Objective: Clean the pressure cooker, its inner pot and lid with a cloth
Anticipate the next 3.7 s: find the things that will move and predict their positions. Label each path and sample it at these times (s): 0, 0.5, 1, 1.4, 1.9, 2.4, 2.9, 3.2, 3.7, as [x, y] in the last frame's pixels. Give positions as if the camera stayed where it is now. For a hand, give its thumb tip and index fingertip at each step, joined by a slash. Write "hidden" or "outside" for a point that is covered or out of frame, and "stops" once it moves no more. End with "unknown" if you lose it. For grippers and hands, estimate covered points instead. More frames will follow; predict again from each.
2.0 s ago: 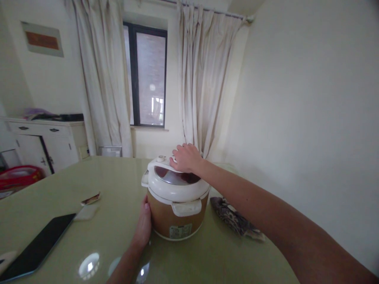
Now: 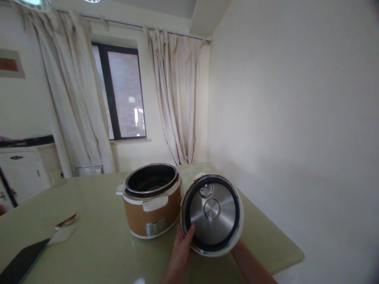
pressure cooker lid: [212, 215] [210, 227] [207, 233] [207, 230] [212, 225] [209, 223] [209, 220] stops
gray patterned cloth: hidden hidden [213, 190] [238, 182] [195, 205] [220, 227] [198, 215] [200, 226] [214, 222]
left hand: [191, 223]/[187, 216] [185, 236]/[180, 228] [178, 235]/[176, 227] [179, 228]/[177, 219] [185, 215]/[185, 208] [185, 216]/[186, 210] [183, 216]/[183, 207] [182, 216]/[182, 207] [204, 227]/[206, 207]

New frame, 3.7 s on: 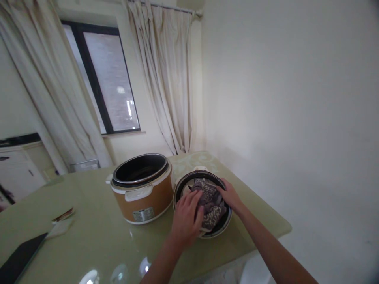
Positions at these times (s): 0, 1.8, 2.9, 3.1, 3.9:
pressure cooker lid: [203, 204] [200, 202] [200, 202] [185, 193] hidden
gray patterned cloth: [207, 205] [222, 197] [191, 197] [179, 187] [200, 199]
brown and white pressure cooker body: [142, 189] [142, 189] [142, 189] [135, 179] [134, 179]
left hand: [198, 210]/[200, 192] [224, 204]/[221, 200] [181, 205]/[189, 193] [171, 192]/[176, 182] [199, 206]/[198, 195]
right hand: [216, 186]/[214, 181] [225, 191]/[217, 191] [222, 195]/[221, 189] [207, 185]/[203, 182] unknown

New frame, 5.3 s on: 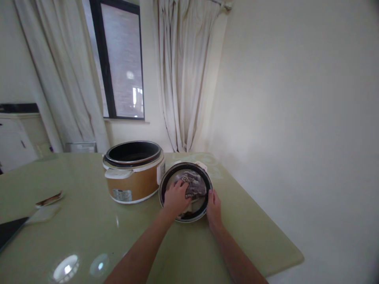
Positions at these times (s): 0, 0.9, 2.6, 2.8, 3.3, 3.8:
gray patterned cloth: [191, 189] [188, 184] [200, 203] [192, 209] [195, 195] [191, 202]
left hand: [190, 198]/[189, 188] [187, 180]/[184, 177] [194, 213]/[198, 203] [181, 207]/[187, 203] [189, 197]/[198, 190] [196, 209]/[193, 205]

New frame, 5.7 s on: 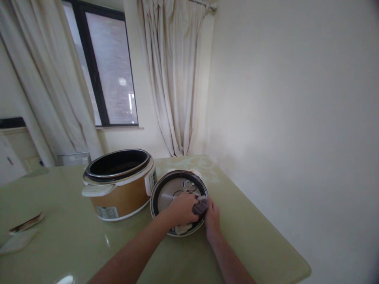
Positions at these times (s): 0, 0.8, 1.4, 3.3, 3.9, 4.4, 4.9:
gray patterned cloth: [195, 210] [192, 195] [180, 219] [192, 213] [180, 215] [183, 211] [178, 199]
left hand: [197, 217]/[197, 211] [194, 187]/[195, 181] [179, 220]/[184, 216] [193, 227]/[199, 217] [176, 220]/[188, 214] [182, 227]/[186, 218] [180, 210]/[183, 203]

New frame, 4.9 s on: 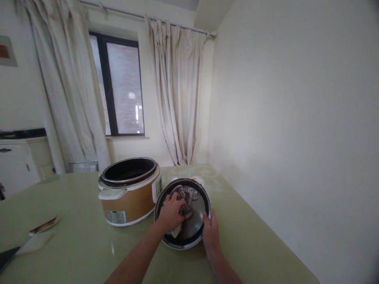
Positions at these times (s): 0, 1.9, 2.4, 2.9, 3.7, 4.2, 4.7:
gray patterned cloth: [182, 205] [185, 200] [189, 216] [179, 204] [186, 221] [182, 209] [189, 228]
left hand: [184, 217]/[187, 210] [189, 216]/[190, 206] [186, 226]/[189, 212] [183, 202]/[181, 194] [188, 223]/[188, 213] [184, 203]/[183, 199] [190, 233]/[191, 224]

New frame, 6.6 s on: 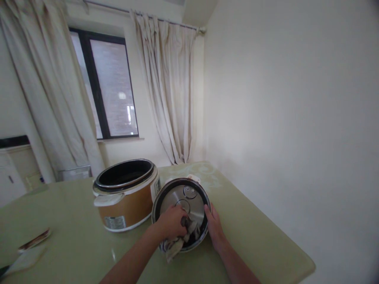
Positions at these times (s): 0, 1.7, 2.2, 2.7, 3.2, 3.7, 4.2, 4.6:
gray patterned cloth: [181, 235] [179, 244] [173, 190] [173, 200] [189, 237] [175, 242] [176, 232] [172, 202]
left hand: [182, 230]/[186, 224] [176, 246]/[182, 231] [172, 193]/[177, 187] [177, 204]/[180, 195] [194, 236]/[193, 223] [148, 218]/[150, 210] [160, 218]/[161, 209] [161, 223]/[159, 209]

